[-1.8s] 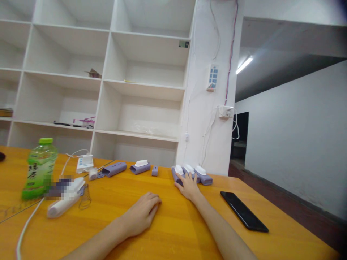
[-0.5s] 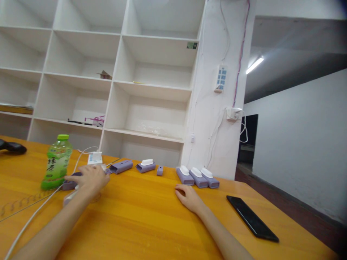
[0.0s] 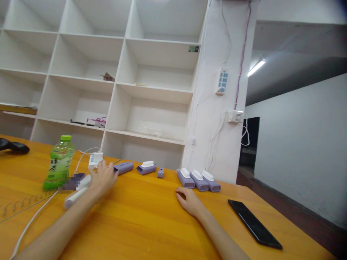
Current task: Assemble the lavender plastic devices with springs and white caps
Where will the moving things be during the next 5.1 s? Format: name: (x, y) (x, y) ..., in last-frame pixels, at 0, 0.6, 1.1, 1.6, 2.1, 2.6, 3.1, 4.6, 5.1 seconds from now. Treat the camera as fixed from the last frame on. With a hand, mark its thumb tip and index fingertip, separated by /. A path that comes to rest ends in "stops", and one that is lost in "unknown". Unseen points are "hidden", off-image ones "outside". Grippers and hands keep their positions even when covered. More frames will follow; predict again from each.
lavender device body with white brush: (147, 168) (150, 167) (151, 174) (160, 204) (168, 206) (172, 206) (171, 207) (185, 215) (185, 215)
lavender end cap: (160, 173) (160, 173) (171, 185) (189, 208) (207, 202) stops
white roller insert: (74, 199) (74, 199) (74, 199) (74, 199) (74, 199) (93, 197) (109, 201) (157, 195) (163, 203)
left hand: (115, 172)/(111, 167) (148, 171)/(146, 168) (138, 181)/(144, 174) (143, 203)/(145, 202) (111, 180)/(110, 177) (119, 191)/(124, 185) (119, 180)/(111, 180) (163, 187)/(161, 185) (169, 193)/(166, 193)
right hand: (178, 194)/(175, 191) (174, 191)/(171, 188) (158, 179)/(158, 168) (192, 208)/(183, 201) (177, 226)/(177, 196) (186, 225)/(183, 194) (183, 224)/(182, 194) (184, 234)/(185, 200) (178, 233)/(182, 205)

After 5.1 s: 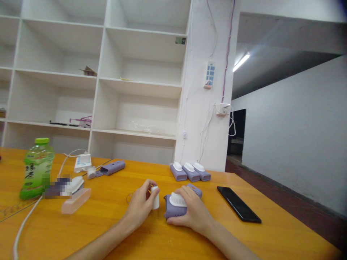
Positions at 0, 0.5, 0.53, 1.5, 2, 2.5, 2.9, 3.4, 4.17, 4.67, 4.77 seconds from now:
white roller insert: (155, 197) (162, 204) (162, 204) (162, 208) (165, 207) (165, 209) (166, 210) (164, 206) (169, 200) (167, 207) (166, 209)
translucent plastic cover: (76, 201) (76, 201) (76, 201) (76, 201) (76, 201) (76, 201) (76, 201) (76, 201) (76, 201) (118, 194) (141, 196)
left hand: (161, 187)/(158, 188) (163, 190)/(157, 197) (163, 190)/(157, 197) (169, 197)/(162, 202) (171, 200)/(165, 198) (171, 202)/(166, 202) (172, 206)/(169, 208) (171, 195)/(170, 195) (150, 184)/(148, 183) (118, 189)/(117, 192) (139, 190)/(139, 191)
right hand: (171, 223)/(174, 197) (172, 217)/(178, 194) (172, 217)/(178, 194) (171, 227)/(172, 195) (172, 225)/(170, 198) (174, 223)/(171, 195) (174, 224)/(170, 196) (172, 223)/(168, 194) (174, 216)/(174, 191) (172, 227)/(173, 199) (171, 230)/(173, 202)

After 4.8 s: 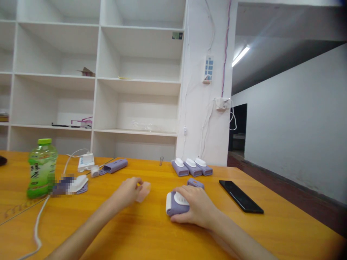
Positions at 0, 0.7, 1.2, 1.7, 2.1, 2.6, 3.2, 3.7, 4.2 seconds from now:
lavender device body with white brush: (179, 203) (178, 204) (178, 204) (177, 205) (177, 201) (185, 205) stops
translucent plastic cover: (143, 191) (163, 205) (165, 205) stops
metal coil spring: (161, 161) (161, 161) (161, 161) (161, 161) (161, 161) (161, 161) (163, 167) (160, 177) (146, 189)
left hand: (141, 186)/(142, 187) (166, 198)/(166, 194) (167, 201)/(166, 193) (167, 200)/(167, 195) (166, 185)/(165, 194) (162, 163)/(158, 163) (157, 172)/(157, 174) (154, 170)/(151, 173) (154, 169)/(151, 176)
right hand: (173, 222)/(175, 196) (172, 225)/(174, 198) (171, 222)/(175, 198) (170, 224)/(170, 192) (170, 220)/(171, 191) (203, 180)/(200, 181) (199, 189)/(194, 180) (201, 183)/(199, 185) (200, 192)/(199, 187)

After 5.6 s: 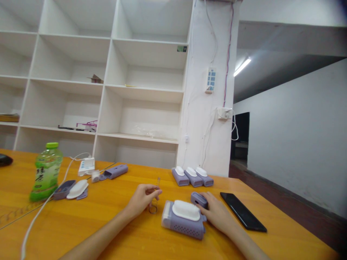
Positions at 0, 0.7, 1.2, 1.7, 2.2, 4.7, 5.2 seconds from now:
metal coil spring: (155, 198) (154, 185) (155, 194) (153, 195) (153, 173) (160, 186) (154, 199)
left hand: (161, 190)/(161, 192) (158, 185)/(158, 192) (153, 201)/(153, 188) (143, 207)/(147, 193) (147, 178)/(147, 168) (119, 189)/(117, 186) unknown
right hand: (199, 204)/(198, 197) (198, 204)/(197, 196) (198, 204)/(197, 196) (198, 204)/(197, 196) (199, 204)/(197, 196) (166, 177)/(169, 179) unknown

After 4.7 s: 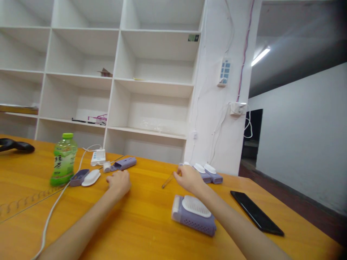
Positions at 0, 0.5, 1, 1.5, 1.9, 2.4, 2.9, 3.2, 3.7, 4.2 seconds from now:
metal coil spring: (169, 180) (164, 193) (156, 217) (186, 228) (192, 212) (202, 218) (203, 217) (209, 232) (216, 237) (213, 231)
small lavender plastic plate: hidden hidden hidden (167, 177) (179, 192) (191, 206) (192, 205) (191, 201) (195, 209) (194, 208)

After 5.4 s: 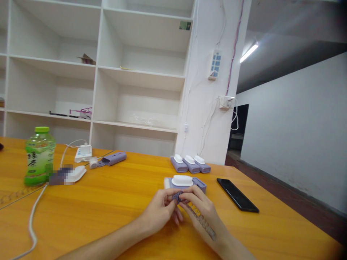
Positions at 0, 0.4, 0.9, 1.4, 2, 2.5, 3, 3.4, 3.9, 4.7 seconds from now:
metal coil spring: (202, 220) (202, 216) (204, 214) (206, 209) (205, 211) (204, 214) (204, 218) (204, 221) (204, 216) (206, 217)
left hand: (186, 198)/(189, 194) (184, 196)/(189, 192) (184, 195)/(188, 190) (184, 196)/(189, 190) (184, 197)/(189, 190) (184, 198)/(190, 193) (186, 198)/(192, 196) (185, 200)/(192, 202) stops
right hand: (186, 204)/(179, 201) (187, 198)/(184, 191) (183, 202)/(181, 194) (183, 199)/(183, 193) (183, 199)/(183, 188) (183, 201)/(182, 196) (184, 199)/(185, 197) (185, 200)/(185, 200) stops

